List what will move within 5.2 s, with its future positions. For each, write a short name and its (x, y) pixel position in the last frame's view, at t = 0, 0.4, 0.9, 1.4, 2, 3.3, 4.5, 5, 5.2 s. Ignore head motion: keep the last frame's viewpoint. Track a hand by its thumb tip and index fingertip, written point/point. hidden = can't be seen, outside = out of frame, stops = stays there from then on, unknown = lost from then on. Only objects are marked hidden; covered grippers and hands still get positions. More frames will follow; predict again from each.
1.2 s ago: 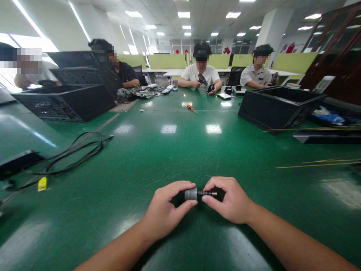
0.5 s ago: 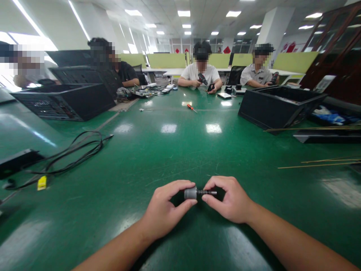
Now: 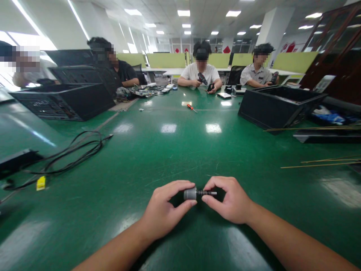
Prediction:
small dark coil spring: (204, 193) (204, 192) (204, 192) (205, 192) (205, 191) (208, 190) (210, 189) stops

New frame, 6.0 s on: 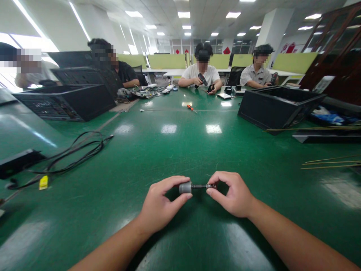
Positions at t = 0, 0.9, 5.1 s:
right hand: (209, 190)/(210, 191) (210, 189)/(211, 189) (205, 215)/(194, 206)

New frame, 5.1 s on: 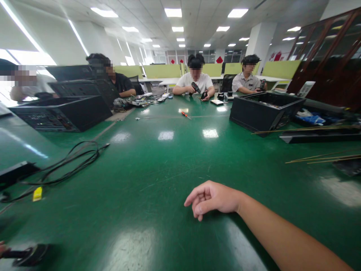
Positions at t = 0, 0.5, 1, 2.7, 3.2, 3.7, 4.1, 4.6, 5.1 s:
grey cylindrical rotor with shaft: hidden hidden (137, 206) (183, 195) stops
right hand: (195, 215)/(186, 208) (195, 215)/(186, 207) (196, 207)/(189, 187) (267, 192)/(250, 187) (194, 199)/(189, 180) (192, 201)/(187, 192) (192, 198)/(188, 195) stops

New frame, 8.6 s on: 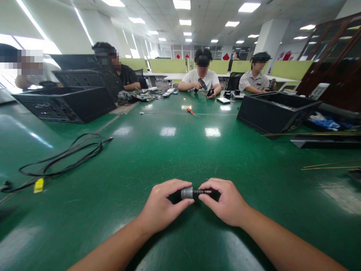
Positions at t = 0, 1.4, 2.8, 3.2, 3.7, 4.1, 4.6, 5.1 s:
small dark coil spring: (202, 192) (203, 190) (205, 189) (205, 189) (206, 189) (206, 188) stops
right hand: (201, 196)/(199, 195) (202, 195)/(199, 193) (202, 193)/(200, 193) (202, 194)/(200, 192) (203, 193)/(201, 192) (204, 192)/(201, 191) stops

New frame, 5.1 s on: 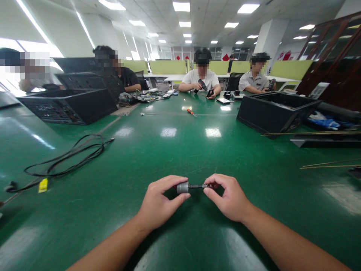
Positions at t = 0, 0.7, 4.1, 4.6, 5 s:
right hand: (206, 190)/(204, 190) (207, 188)/(206, 189) (206, 220)/(189, 207) (206, 223)/(190, 210) (195, 218)/(192, 203)

